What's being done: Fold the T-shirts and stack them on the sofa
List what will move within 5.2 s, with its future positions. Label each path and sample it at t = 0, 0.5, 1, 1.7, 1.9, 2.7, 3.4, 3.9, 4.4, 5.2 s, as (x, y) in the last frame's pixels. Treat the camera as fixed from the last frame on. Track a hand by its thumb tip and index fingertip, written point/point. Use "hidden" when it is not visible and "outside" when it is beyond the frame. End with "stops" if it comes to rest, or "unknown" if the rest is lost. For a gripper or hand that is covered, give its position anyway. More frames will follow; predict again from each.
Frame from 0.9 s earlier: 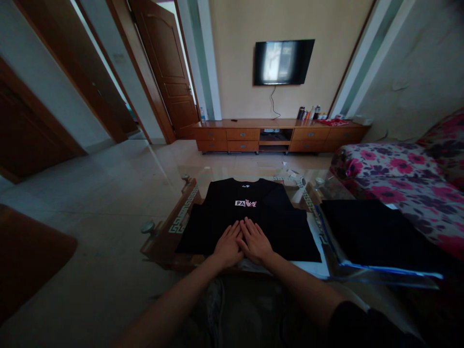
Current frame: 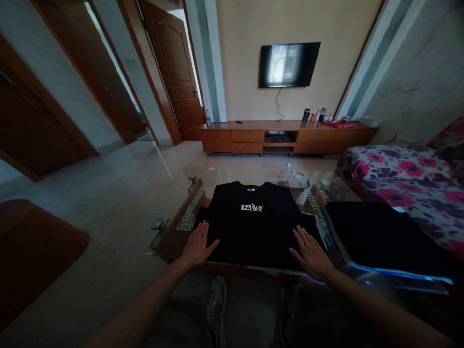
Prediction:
black T-shirt with chest logo: (252, 226) (252, 226) (252, 226) (251, 216) (250, 214) (252, 214) (254, 242) stops
left hand: (217, 240)/(209, 224) (216, 221)/(209, 209) (214, 222)/(207, 209) (217, 192)/(213, 187) (218, 190)/(214, 185) (220, 183)/(219, 182) (195, 235)/(200, 232) (204, 245)/(208, 244) (202, 253)/(206, 251) (226, 224)/(221, 210)
right hand: (290, 250)/(294, 231) (291, 224)/(295, 212) (292, 226)/(298, 214) (287, 194)/(292, 189) (286, 191)/(291, 186) (284, 185)/(284, 187) (323, 245)/(315, 239) (311, 254)/(305, 252) (314, 259)/(310, 257) (287, 225)/(289, 212)

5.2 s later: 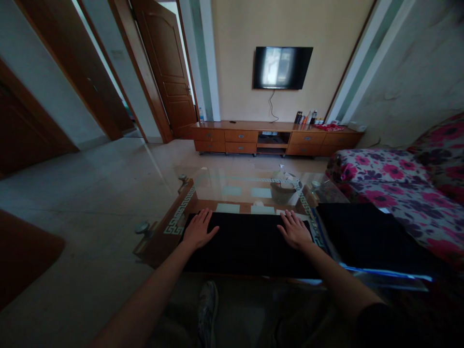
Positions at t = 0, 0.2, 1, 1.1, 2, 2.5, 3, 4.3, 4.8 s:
left hand: (218, 227)/(213, 212) (225, 221)/(220, 209) (245, 226)/(242, 210) (243, 224)/(238, 209) (219, 220)/(219, 209) (240, 247)/(244, 228) (235, 243)/(239, 225) (236, 242)/(238, 226) (214, 227)/(207, 212)
right hand: (280, 226)/(282, 214) (268, 221)/(274, 210) (243, 222)/(248, 211) (248, 223)/(253, 211) (279, 222)/(284, 211) (255, 241)/(257, 222) (255, 245)/(256, 226) (260, 246)/(259, 230) (281, 231)/(283, 217)

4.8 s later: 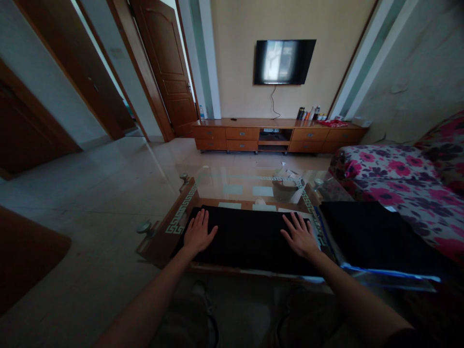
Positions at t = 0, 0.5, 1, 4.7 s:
black T-shirt with chest logo: (249, 241) (249, 241) (247, 239) (266, 239)
left hand: (215, 227)/(208, 212) (201, 219)/(187, 214) (198, 224)/(196, 224) (276, 276)/(266, 272)
right hand: (283, 231)/(285, 217) (286, 227)/(290, 214) (286, 225)/(289, 214) (291, 234)/(300, 229)

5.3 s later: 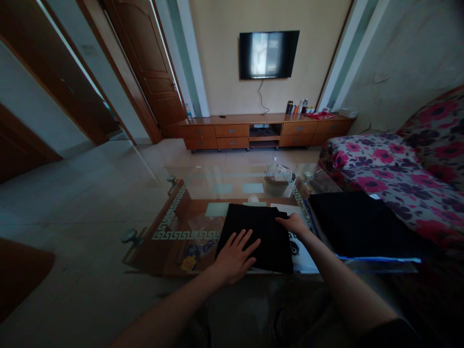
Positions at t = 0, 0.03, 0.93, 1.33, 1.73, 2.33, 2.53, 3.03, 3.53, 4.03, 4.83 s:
black T-shirt with chest logo: (256, 238) (256, 238) (258, 230) (259, 231) (259, 237) (253, 225) (253, 233) (252, 235) stops
left hand: (255, 258)/(260, 238) (255, 260)/(261, 240) (233, 219)/(234, 212) (231, 213)/(235, 210) (227, 212)/(231, 210) (220, 248)/(229, 244) (230, 270)/(229, 263) (243, 226)/(236, 209) (229, 216)/(226, 213) (233, 213)/(230, 216) (231, 207)/(229, 211)
right hand: (277, 220)/(284, 221) (277, 220)/(283, 222) (285, 216)/(280, 209) (288, 215)/(285, 208) (287, 210)/(281, 205) (289, 243)/(278, 238) (291, 256)/(281, 251) (256, 226)/(259, 211) unknown

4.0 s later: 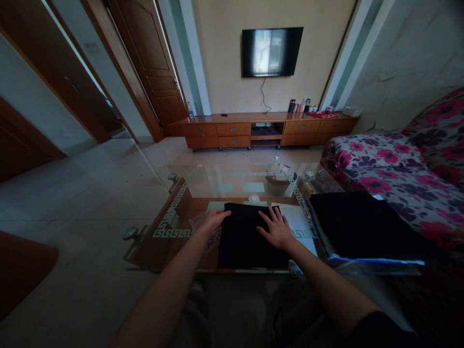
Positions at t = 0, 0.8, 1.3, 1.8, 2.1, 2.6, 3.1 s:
left hand: (234, 212)/(231, 215) (232, 206)/(230, 210) (230, 205)/(229, 209) (228, 211)/(226, 208) (226, 215)/(225, 208) (241, 224)/(239, 211) (243, 231)/(239, 215)

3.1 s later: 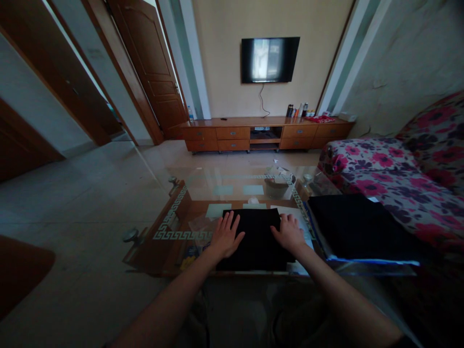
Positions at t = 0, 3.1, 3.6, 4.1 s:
black T-shirt with chest logo: (253, 240) hidden (356, 225) (356, 225)
left hand: (243, 233)/(239, 217) (259, 265)/(253, 266) (259, 264)/(254, 265) (255, 261)/(248, 261)

